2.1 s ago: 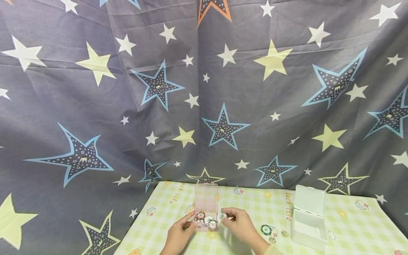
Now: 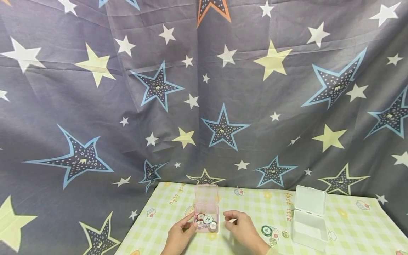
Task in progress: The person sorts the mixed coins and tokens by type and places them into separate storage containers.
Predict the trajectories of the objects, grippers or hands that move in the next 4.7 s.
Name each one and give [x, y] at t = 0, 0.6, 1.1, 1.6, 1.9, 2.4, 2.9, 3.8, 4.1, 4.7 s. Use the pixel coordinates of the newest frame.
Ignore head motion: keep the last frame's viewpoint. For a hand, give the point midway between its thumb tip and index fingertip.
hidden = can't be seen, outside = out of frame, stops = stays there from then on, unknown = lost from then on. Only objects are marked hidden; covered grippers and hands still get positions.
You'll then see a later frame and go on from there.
green poker chip: [266, 230] [266, 230] [266, 229] [266, 229] [266, 229] [265, 229] [263, 228] [236, 220] [219, 217] [211, 218]
right hand: [218, 217] [248, 219] [259, 225] [259, 225] [258, 228] [256, 228] [255, 226] [231, 217] [214, 215] [206, 215]

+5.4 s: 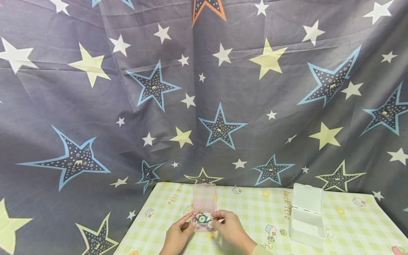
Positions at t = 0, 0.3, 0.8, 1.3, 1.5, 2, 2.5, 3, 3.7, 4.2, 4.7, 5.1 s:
white plastic box with hinged lid: [307, 219] [307, 219] [307, 219] [307, 219] [307, 219] [307, 218] [302, 217] [299, 217] [296, 216] stops
left hand: [190, 215] [190, 215] [190, 215] [190, 215] [190, 215] [197, 215] [244, 243] [252, 243] [250, 247] stops
right hand: [208, 218] [224, 220] [281, 223] [320, 223] [317, 225] [314, 227] [308, 225] [305, 224] [302, 223] stops

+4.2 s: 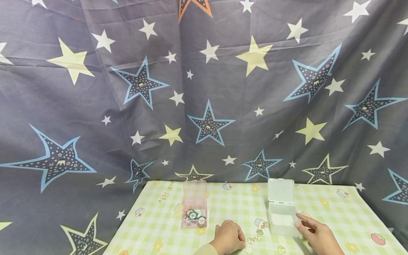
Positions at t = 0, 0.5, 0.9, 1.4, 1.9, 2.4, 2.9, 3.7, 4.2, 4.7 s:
gold coin: [243, 241] [244, 241] [244, 242] [248, 227] [271, 218] [276, 219] [276, 218] [274, 221] stops
left hand: [239, 242] [238, 242] [239, 241] [243, 228] [265, 216] [270, 217] [268, 217] [252, 225] [246, 249] [246, 249]

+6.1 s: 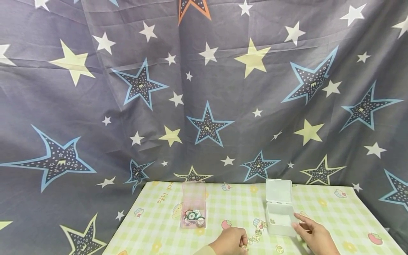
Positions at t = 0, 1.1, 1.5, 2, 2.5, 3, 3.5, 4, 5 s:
gold coin: [245, 248] [244, 250] [244, 249] [245, 243] [254, 223] [270, 211] [276, 215] hidden hidden
left hand: [241, 248] [237, 248] [237, 248] [238, 243] [247, 223] [264, 211] [271, 213] [269, 216] [245, 236]

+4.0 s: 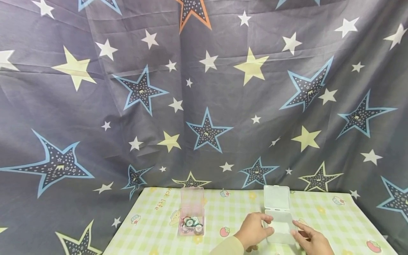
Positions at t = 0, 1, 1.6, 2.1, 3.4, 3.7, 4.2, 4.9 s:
gold coin: [249, 248] [249, 248] [249, 247] [248, 247] [247, 249] [249, 249] [252, 244] [270, 225]
left hand: [268, 222] [244, 243] [244, 245] [244, 246] [243, 249] [243, 250] [244, 244] [264, 223]

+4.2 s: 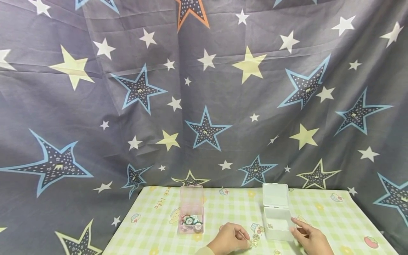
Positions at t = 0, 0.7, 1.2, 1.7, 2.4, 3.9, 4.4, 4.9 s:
gold coin: [251, 242] [269, 222] [269, 223] hidden hidden hidden hidden hidden
gold coin: [255, 244] [255, 244] [255, 244] [255, 244] [254, 240] [254, 240] [256, 238] [253, 232]
left hand: [243, 241] [262, 220] [262, 222] [249, 234] [250, 238] [248, 240] [248, 239] [246, 232]

